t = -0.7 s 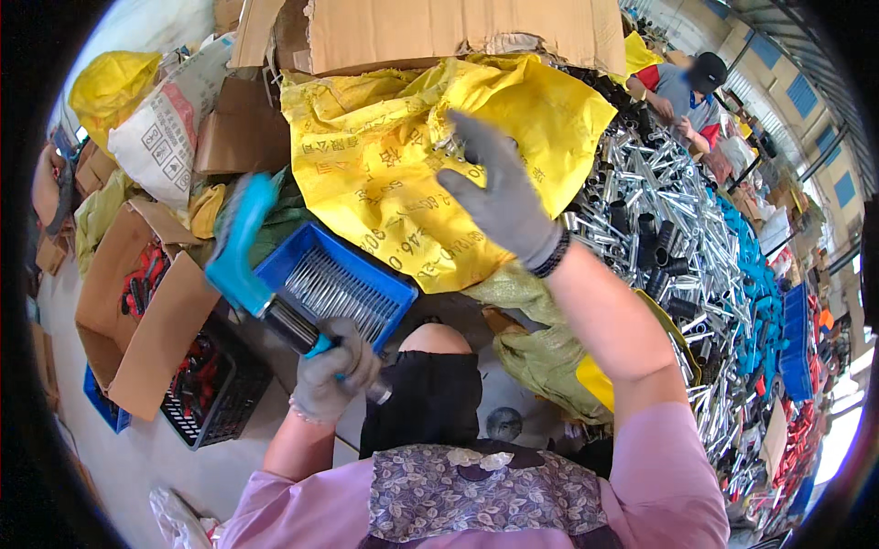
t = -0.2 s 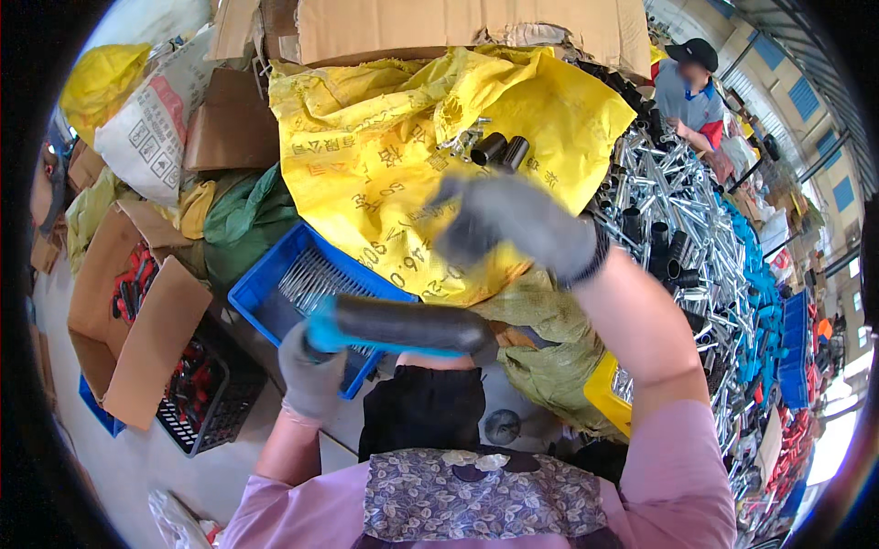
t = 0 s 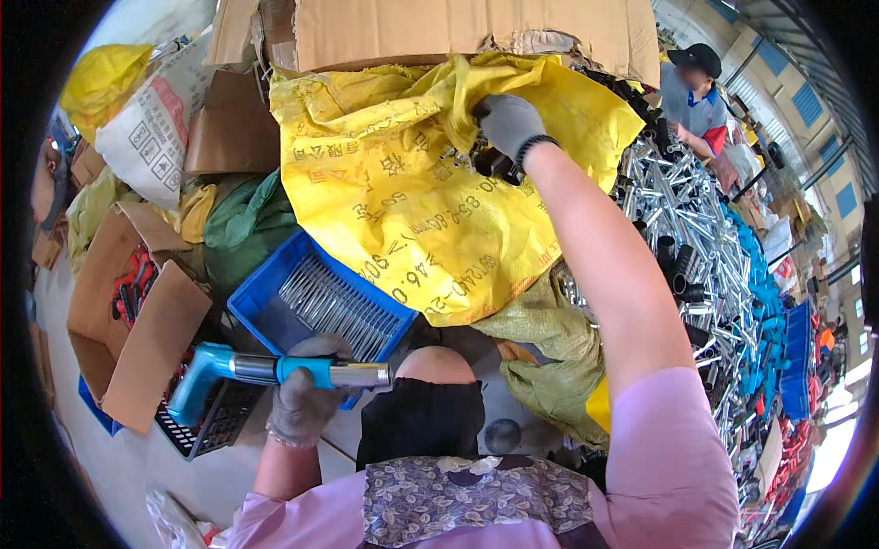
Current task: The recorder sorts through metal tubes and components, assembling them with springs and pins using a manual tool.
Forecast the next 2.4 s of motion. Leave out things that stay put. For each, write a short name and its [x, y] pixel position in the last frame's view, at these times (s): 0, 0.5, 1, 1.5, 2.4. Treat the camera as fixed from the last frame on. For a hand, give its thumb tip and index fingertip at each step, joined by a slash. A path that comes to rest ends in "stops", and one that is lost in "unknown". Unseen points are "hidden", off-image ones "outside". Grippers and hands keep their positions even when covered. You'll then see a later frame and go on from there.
blue-handled tool with metal barrel: [261, 368] [334, 354] [350, 398] [372, 407] [459, 430]
short silver metal tube: hidden hidden hidden [527, 383] [581, 433]
left hand: [307, 375]/[334, 344] [351, 328]/[399, 312] [390, 368]/[431, 354] [407, 378]/[449, 367] [507, 425]/[526, 408]
right hand: [483, 112]/[485, 110] [524, 130]/[519, 119] [521, 232]/[516, 212] [543, 390]/[549, 363] [676, 347]/[675, 330]

